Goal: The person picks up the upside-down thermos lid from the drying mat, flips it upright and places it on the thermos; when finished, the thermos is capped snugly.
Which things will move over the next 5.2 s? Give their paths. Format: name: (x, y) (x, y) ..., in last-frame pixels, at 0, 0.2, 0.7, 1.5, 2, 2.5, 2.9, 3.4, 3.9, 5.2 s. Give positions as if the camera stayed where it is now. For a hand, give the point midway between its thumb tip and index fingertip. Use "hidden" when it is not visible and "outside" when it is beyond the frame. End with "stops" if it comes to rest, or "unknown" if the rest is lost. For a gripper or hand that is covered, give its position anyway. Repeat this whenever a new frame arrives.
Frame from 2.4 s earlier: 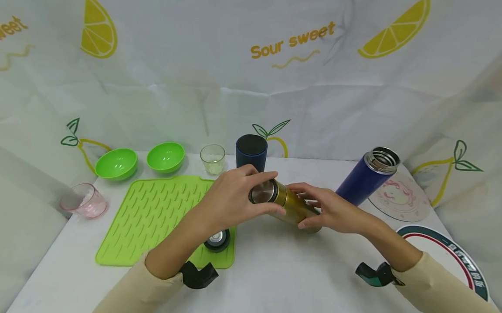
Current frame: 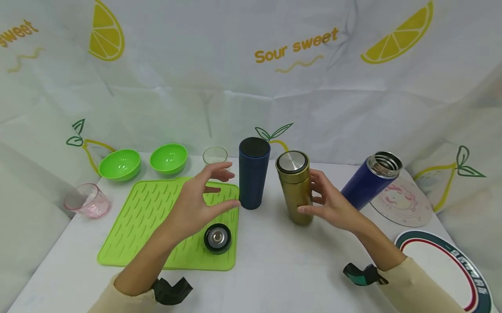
gold thermos with lid: (296, 188) (299, 183) (301, 175) stops
blue and black thermos lid: (217, 238) (217, 238) (217, 238) (218, 238) (217, 235) (217, 232) (231, 220) (268, 211) (278, 206) (282, 206)
left hand: (241, 186) (234, 193) (227, 229) (227, 242) unknown
right hand: (305, 190) (307, 184) (307, 178) (310, 179) (310, 177) (314, 176) (327, 184) (302, 201) (292, 210) (296, 209)

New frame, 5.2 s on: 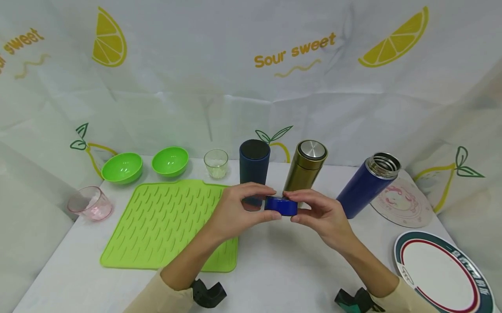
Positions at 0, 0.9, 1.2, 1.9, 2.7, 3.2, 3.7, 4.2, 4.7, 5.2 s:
blue and black thermos lid: (281, 206) (280, 209) (277, 210) (261, 210) (261, 212) (262, 213) (260, 212) (270, 205) (290, 194) (287, 199)
bright blue thermos body: (367, 184) (367, 184) (367, 184) (367, 184) (366, 184) (366, 185) (358, 193) (336, 211) (317, 219) (314, 223)
left hand: (284, 207) (287, 221) (285, 221) (269, 222) (267, 223) (268, 224) (266, 221) (275, 215) (295, 205) (292, 209)
right hand: (296, 210) (295, 219) (296, 215) (398, 179) (383, 188) (374, 186) (366, 193) (344, 211) (320, 216) (315, 217)

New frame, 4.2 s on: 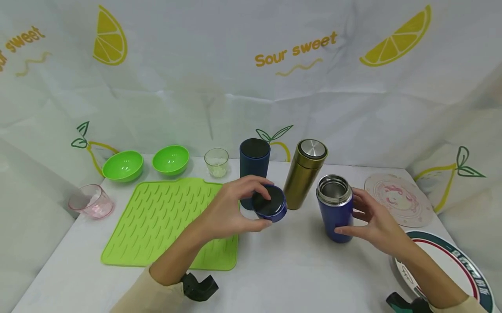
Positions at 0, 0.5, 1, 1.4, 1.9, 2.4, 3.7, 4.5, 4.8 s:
blue and black thermos lid: (270, 203) (290, 193) (287, 198) (286, 199) (284, 197) (287, 203) (286, 208) (284, 211) (284, 205)
bright blue thermos body: (336, 210) (317, 218) (314, 222) stops
left hand: (275, 213) (295, 204) (292, 208) (289, 209) (287, 208) (286, 214) (301, 215) (297, 224) (301, 212)
right hand: (345, 210) (320, 215) (315, 216) (316, 216) (316, 217) (314, 219) stops

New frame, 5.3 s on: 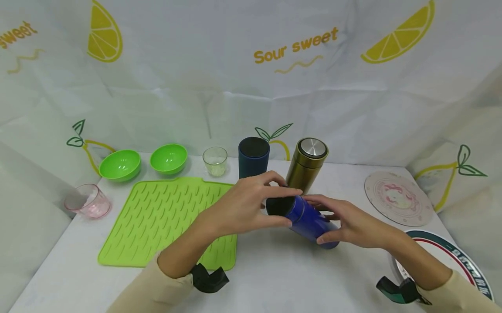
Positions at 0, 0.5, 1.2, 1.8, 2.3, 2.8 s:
left hand: (301, 212) (301, 214) (299, 211) (298, 213) (299, 225) (301, 225)

